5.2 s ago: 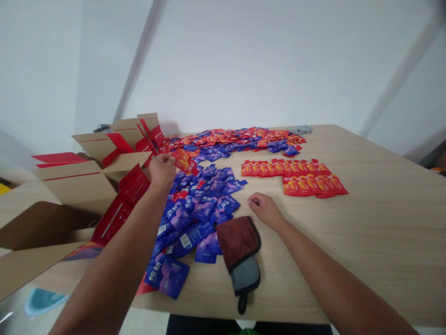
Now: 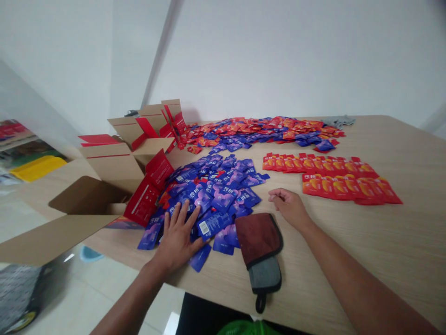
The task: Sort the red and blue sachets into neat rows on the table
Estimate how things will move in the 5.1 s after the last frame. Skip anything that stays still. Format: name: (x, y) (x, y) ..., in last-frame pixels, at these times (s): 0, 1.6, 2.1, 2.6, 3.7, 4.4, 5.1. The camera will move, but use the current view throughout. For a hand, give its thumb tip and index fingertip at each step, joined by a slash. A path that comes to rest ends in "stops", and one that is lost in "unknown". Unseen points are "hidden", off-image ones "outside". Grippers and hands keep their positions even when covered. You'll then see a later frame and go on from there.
red sachet: hidden hidden hidden (187, 148) (271, 197) (282, 198) (270, 196)
left hand: (202, 236)/(199, 208) (213, 167)/(210, 170) (199, 172)/(196, 171) (190, 153)/(189, 157) (269, 206)/(267, 205) (275, 214)/(275, 214) (258, 204)/(264, 210)
right hand: (272, 197)/(268, 195) (270, 197)/(267, 196) (271, 197)/(267, 196) (270, 197)/(267, 196) (280, 185)/(279, 193) (282, 188)/(288, 181) (267, 196)/(273, 185)

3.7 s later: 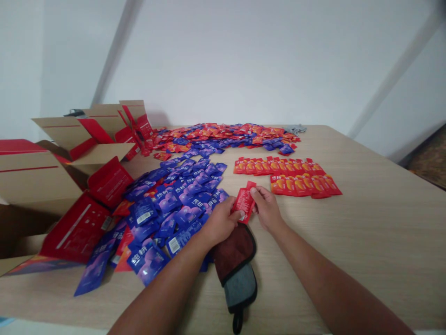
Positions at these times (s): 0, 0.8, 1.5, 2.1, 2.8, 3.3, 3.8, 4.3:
red sachet: (244, 202) (254, 202) (243, 201) (245, 198) (253, 198) (264, 191) (274, 184) (273, 185)
left hand: (243, 212)/(240, 211) (248, 219)/(249, 219) (232, 211)/(238, 216) (234, 212)/(240, 217) (236, 217)/(242, 220) stops
right hand: (252, 189)/(251, 197) (255, 192)/(259, 184) (241, 201)/(246, 189) (246, 196)/(251, 185) (254, 199)/(258, 199) unknown

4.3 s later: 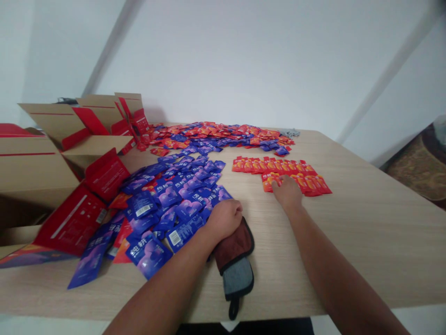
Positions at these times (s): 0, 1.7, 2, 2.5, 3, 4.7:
blue sachet: hidden hidden hidden (135, 184) hidden (219, 201)
right hand: (276, 180)/(280, 178) (244, 197)/(243, 198) stops

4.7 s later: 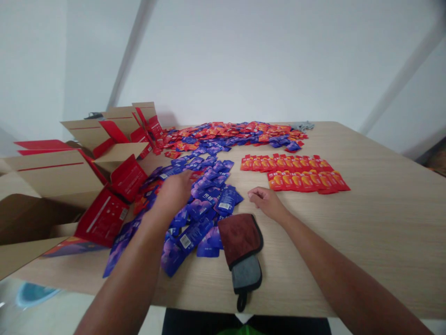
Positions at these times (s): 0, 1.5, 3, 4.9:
red sachet: (194, 175) (248, 197) (251, 201) (255, 198)
left hand: (190, 182)/(194, 178) (245, 207)/(245, 210) (252, 224)/(249, 227) (251, 212)/(253, 214)
right hand: (249, 194)/(249, 197) (249, 202)/(247, 189) (252, 218)/(245, 209) unknown

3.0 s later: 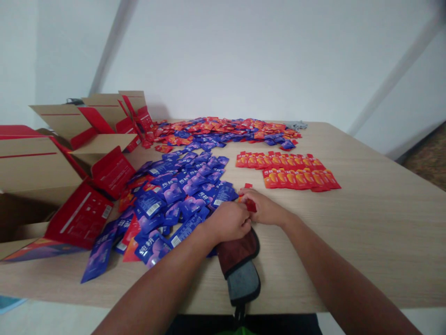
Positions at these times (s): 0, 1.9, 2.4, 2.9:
left hand: (248, 222)/(244, 225) (247, 210)/(249, 211) stops

